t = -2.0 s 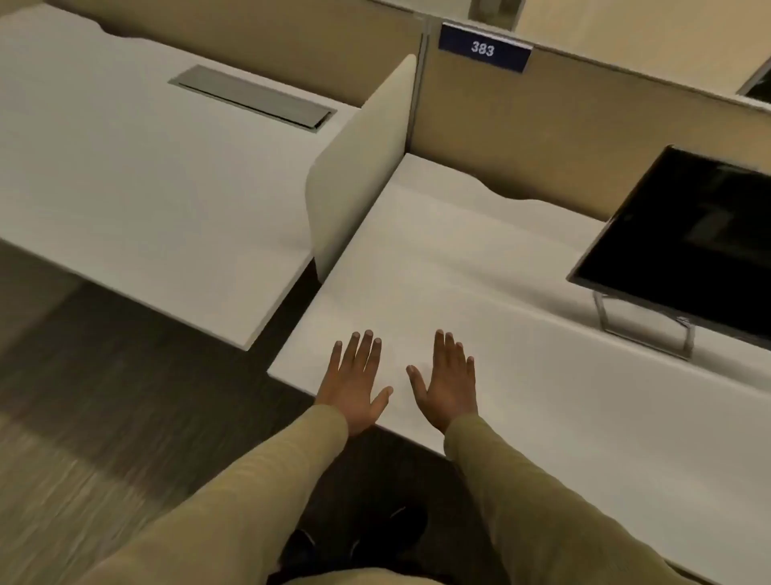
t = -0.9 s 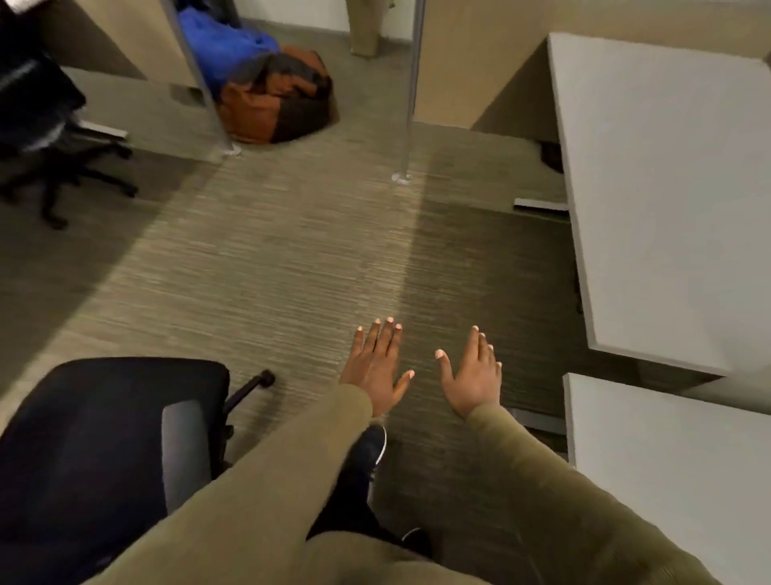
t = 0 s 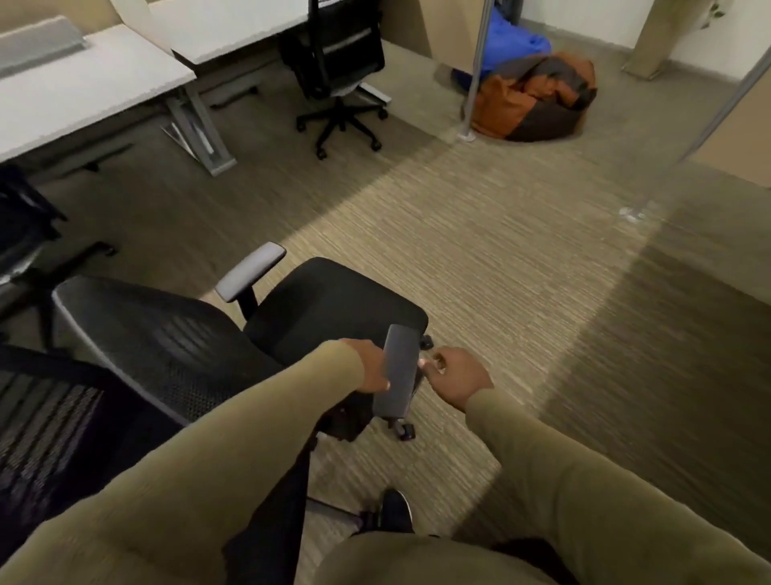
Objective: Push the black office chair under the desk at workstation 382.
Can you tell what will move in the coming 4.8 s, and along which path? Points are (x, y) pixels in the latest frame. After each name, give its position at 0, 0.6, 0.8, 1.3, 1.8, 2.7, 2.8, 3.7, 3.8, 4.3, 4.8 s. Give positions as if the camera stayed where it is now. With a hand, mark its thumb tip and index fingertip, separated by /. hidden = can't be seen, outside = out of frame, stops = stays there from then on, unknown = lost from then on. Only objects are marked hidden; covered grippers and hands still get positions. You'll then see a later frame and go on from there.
black mesh-back office chair: (277, 344) (285, 341) (285, 350) (289, 348) (303, 340) (413, 284) (432, 277) (564, 255) (579, 252) (647, 243) (726, 254)
left hand: (390, 382)/(376, 367) (214, 325)/(204, 313) (162, 325)/(138, 310) (144, 315)/(98, 318) (195, 309)/(133, 300) (385, 223)/(326, 215) (411, 215)/(351, 207) (582, 165)/(528, 146) (597, 156)/(545, 136) (681, 128)/(635, 105) (768, 127)/(766, 111)
right hand: (422, 361)/(433, 366) (176, 392)/(201, 354) (146, 444)/(177, 362) (198, 425)/(202, 349) (240, 403)/(247, 337) (442, 290)/(439, 247) (468, 280)/(463, 241) (608, 214)/(619, 200) (616, 206)/(630, 192) (671, 167)/(692, 167) (755, 164)/(770, 167)

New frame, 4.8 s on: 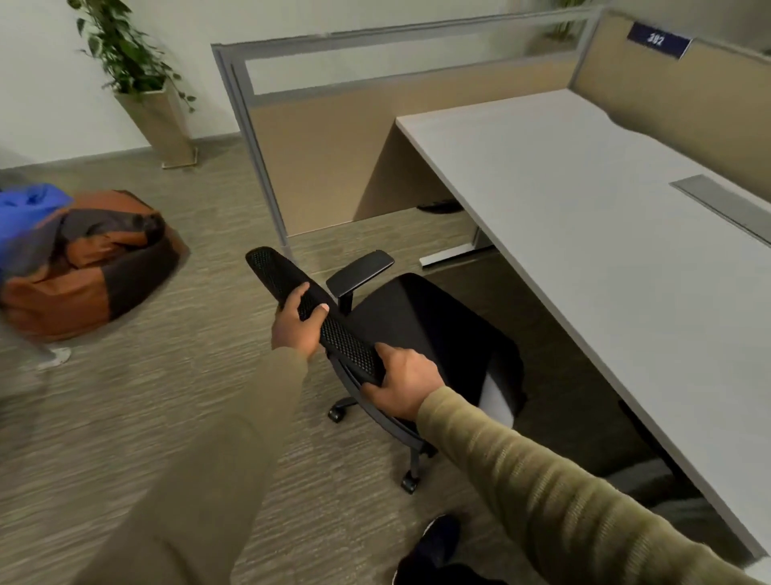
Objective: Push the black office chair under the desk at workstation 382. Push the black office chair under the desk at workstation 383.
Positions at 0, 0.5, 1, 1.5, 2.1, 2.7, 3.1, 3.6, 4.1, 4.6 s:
black mesh-back office chair: (398, 344) (430, 311) (434, 285) (435, 260) (439, 253) (449, 255) (458, 252) stops
left hand: (324, 304)/(306, 282) (383, 246)/(370, 232) (416, 206)/(406, 198) (425, 174)/(417, 169) (430, 166)/(419, 158) (446, 211)/(427, 187) (388, 311)/(362, 283) (237, 447)/(190, 429) outside outside
right hand: (361, 384)/(372, 361) (420, 307)/(425, 290) (448, 252)/(451, 238) (449, 209)/(457, 198) (445, 205)/(456, 194) (464, 248)/(498, 217) (419, 315)/(443, 280) (267, 430)/(278, 375) outside outside

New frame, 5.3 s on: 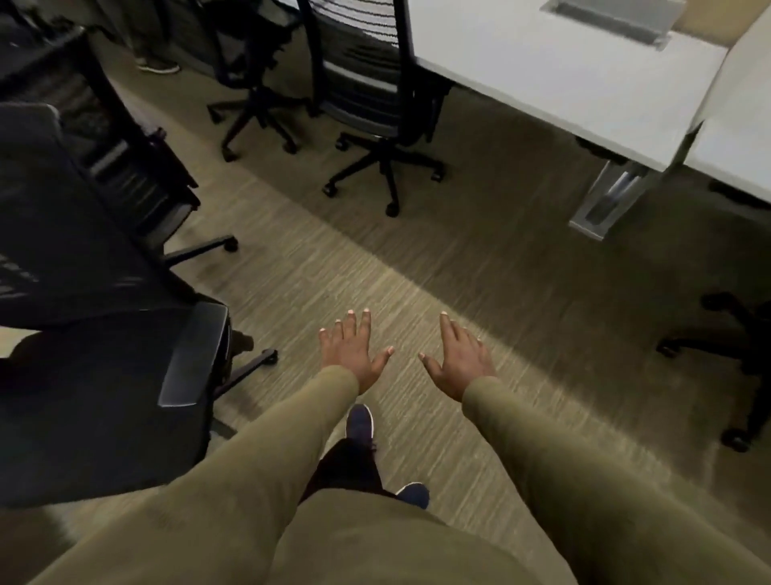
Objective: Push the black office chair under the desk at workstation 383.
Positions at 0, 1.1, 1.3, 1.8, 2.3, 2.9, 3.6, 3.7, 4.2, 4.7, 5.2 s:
black mesh-back office chair: (102, 338) (102, 338) (102, 338) (42, 262) (28, 284) outside outside outside outside outside outside
left hand: (388, 342)/(361, 307) (210, 240)/(197, 254) (175, 246)/(180, 265) (111, 203)/(77, 231) (100, 236)/(44, 252) (12, 373)/outside outside outside outside outside unknown
right hand: (418, 346)/(444, 306) (195, 197)/(196, 184) (129, 169)/(146, 183) outside outside outside outside outside outside outside unknown

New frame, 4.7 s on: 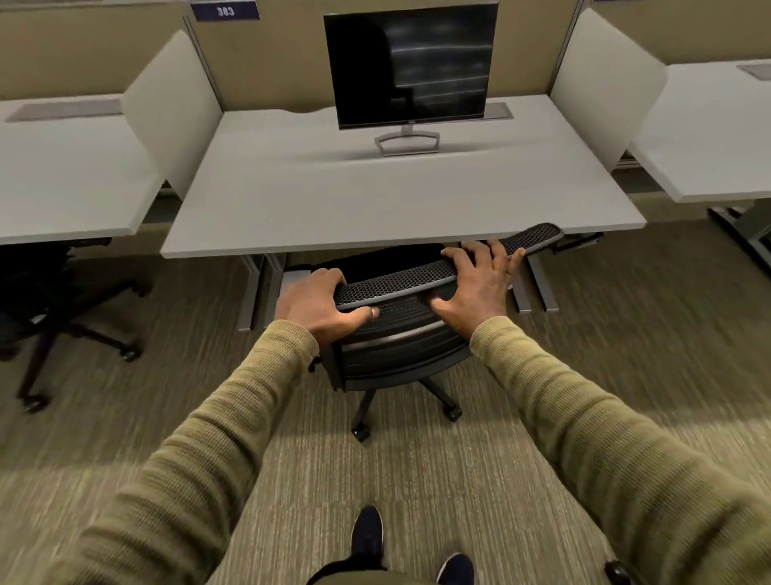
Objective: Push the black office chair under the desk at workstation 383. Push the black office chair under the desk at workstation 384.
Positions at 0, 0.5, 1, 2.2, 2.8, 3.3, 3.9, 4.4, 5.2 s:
black mesh-back office chair: (398, 328) (355, 296) (344, 286) (375, 310) stops
left hand: (377, 309)/(347, 294) (309, 250)/(284, 240) (281, 235)/(262, 225) (482, 482)/(522, 413) outside outside unknown
right hand: (430, 296)/(446, 251) (346, 246)/(371, 204) (326, 244)/(343, 196) (486, 481)/(537, 434) outside unknown

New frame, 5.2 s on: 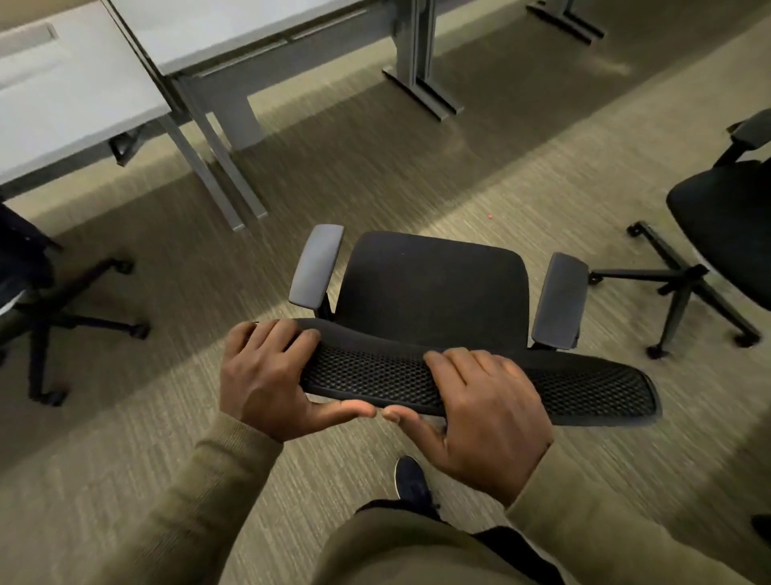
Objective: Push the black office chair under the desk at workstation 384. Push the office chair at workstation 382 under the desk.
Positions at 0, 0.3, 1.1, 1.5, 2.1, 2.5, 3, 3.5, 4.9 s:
black mesh-back office chair: (440, 332) (447, 237) (418, 75) (351, 32) (300, 2) outside outside outside hidden
left hand: (371, 398)/(311, 342) (408, 283)/(346, 261) (400, 82)/(361, 101) (352, 28)/(324, 47) outside/(277, 1) outside outside (228, 29)/(191, 20) outside
right hand: (397, 401)/(435, 360) (436, 272)/(458, 254) (430, 61)/(434, 66) outside/(384, 10) outside outside outside outside outside

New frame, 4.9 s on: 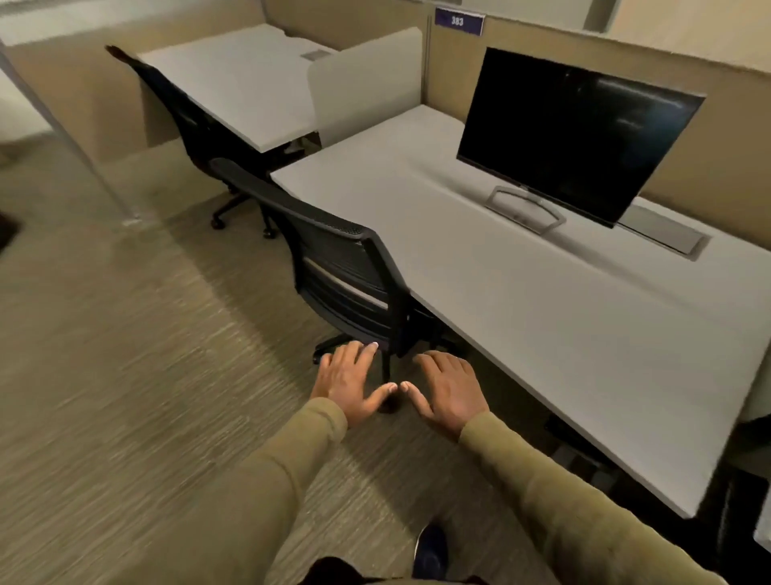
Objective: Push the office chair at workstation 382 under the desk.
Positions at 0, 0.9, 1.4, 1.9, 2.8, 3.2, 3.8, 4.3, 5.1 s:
black mesh-back office chair: (207, 139) (207, 139) (207, 139) (207, 139) (207, 139) (207, 139) (207, 148) (202, 155) (213, 160)
left hand: (391, 381)/(369, 347) (145, 274)/(140, 260) (109, 216)/(102, 209) (113, 165)/(104, 158) (112, 94)/(115, 91) (119, 62)/(119, 61) (130, 57)/(136, 68) (118, 63)/(124, 74) (129, 63)/(135, 72)
right hand: (401, 381)/(411, 354) (156, 274)/(183, 267) (111, 205)/(133, 203) (111, 149)/(132, 150) (117, 86)/(132, 84) (117, 61)/(130, 53) (133, 72)/(150, 72) (118, 80)/(136, 81) (129, 82)/(143, 82)

